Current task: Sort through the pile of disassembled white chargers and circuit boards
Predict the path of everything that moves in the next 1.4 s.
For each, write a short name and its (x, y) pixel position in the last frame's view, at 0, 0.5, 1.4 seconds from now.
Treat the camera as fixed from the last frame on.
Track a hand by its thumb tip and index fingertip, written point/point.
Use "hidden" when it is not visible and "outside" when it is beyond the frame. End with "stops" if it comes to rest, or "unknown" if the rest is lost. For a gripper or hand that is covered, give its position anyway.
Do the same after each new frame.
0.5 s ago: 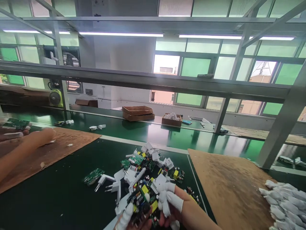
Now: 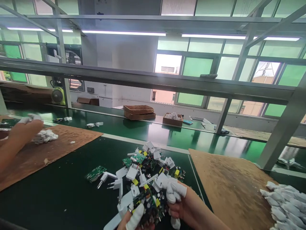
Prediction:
right hand: (169, 186)/(168, 188) (169, 200)/(165, 195) (169, 208)/(163, 203)

